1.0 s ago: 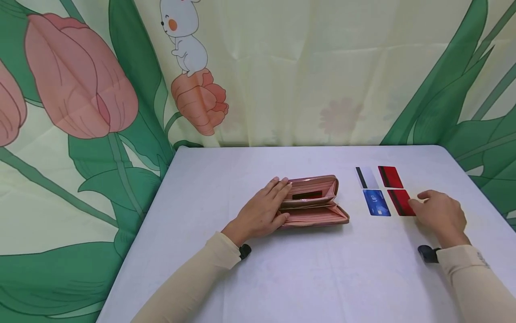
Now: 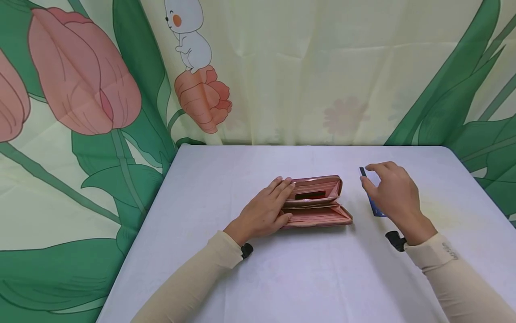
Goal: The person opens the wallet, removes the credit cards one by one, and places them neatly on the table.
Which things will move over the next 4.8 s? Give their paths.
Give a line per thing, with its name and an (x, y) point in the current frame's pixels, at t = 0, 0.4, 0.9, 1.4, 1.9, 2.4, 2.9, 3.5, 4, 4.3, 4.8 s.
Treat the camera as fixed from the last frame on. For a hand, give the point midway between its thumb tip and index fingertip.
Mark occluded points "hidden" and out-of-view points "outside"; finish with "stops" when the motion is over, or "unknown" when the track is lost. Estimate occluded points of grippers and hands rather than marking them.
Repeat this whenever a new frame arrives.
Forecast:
red card with black stripe: (310, 195) (310, 195) (310, 195) (310, 195) (307, 197) (308, 197) (308, 199) (311, 197) (323, 186) (344, 183) (387, 199)
right hand: (370, 174) (343, 178) (322, 187) (317, 194) (315, 196) (316, 198) (317, 203) (320, 197) (335, 184) (360, 183) (402, 197)

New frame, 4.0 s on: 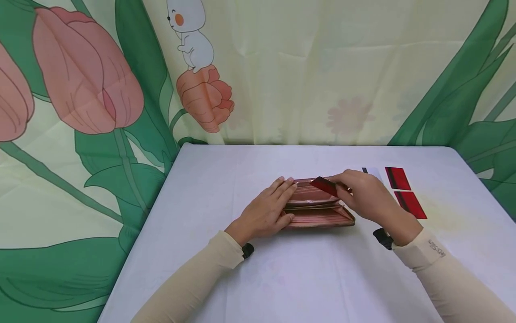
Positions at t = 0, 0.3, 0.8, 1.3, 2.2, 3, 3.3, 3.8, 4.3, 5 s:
red card with black stripe: (325, 187) (346, 185) (391, 201) (397, 229) (402, 244) (395, 237) stops
right hand: (338, 185) (363, 184) (405, 198) (411, 225) (414, 238) (405, 221) (390, 210) (358, 189) (330, 185) (317, 187)

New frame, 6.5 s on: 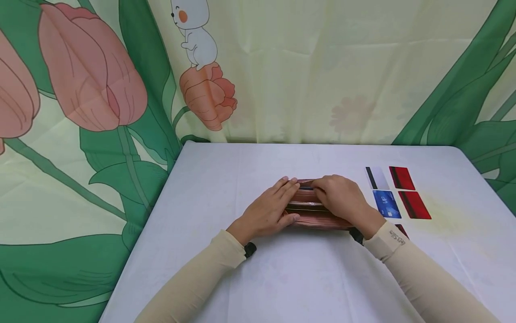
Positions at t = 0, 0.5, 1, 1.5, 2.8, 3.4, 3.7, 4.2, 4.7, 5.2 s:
blue credit card: (307, 186) (312, 186) (323, 180) (366, 174) (437, 220) (434, 233) (433, 235) stops
right hand: (317, 189) (326, 186) (343, 180) (385, 177) (461, 227) (459, 240) (458, 243) unknown

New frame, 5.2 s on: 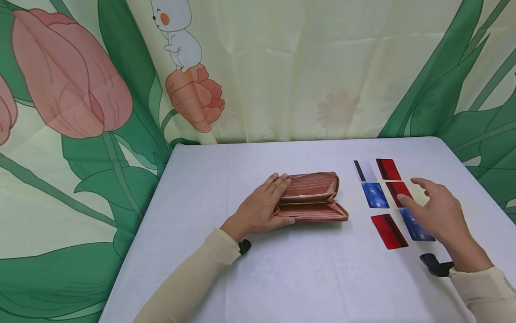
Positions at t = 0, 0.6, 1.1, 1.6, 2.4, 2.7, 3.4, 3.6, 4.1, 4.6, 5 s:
pink zip wallet: (310, 198) (309, 198) (308, 198) (307, 197) (305, 193) (305, 193) (304, 195) (304, 195) (302, 197) (300, 210) (299, 214)
right hand: (413, 189) (364, 179) (330, 191) (325, 194) (327, 191) (330, 190) (335, 189) (336, 188) (335, 186) (331, 194) (328, 198)

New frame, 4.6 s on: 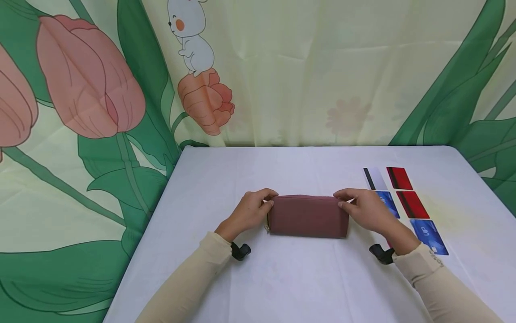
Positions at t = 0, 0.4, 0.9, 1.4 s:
left hand: (278, 200) (276, 202) (278, 206) (282, 211)
right hand: (339, 201) (336, 205) (333, 207) (331, 209)

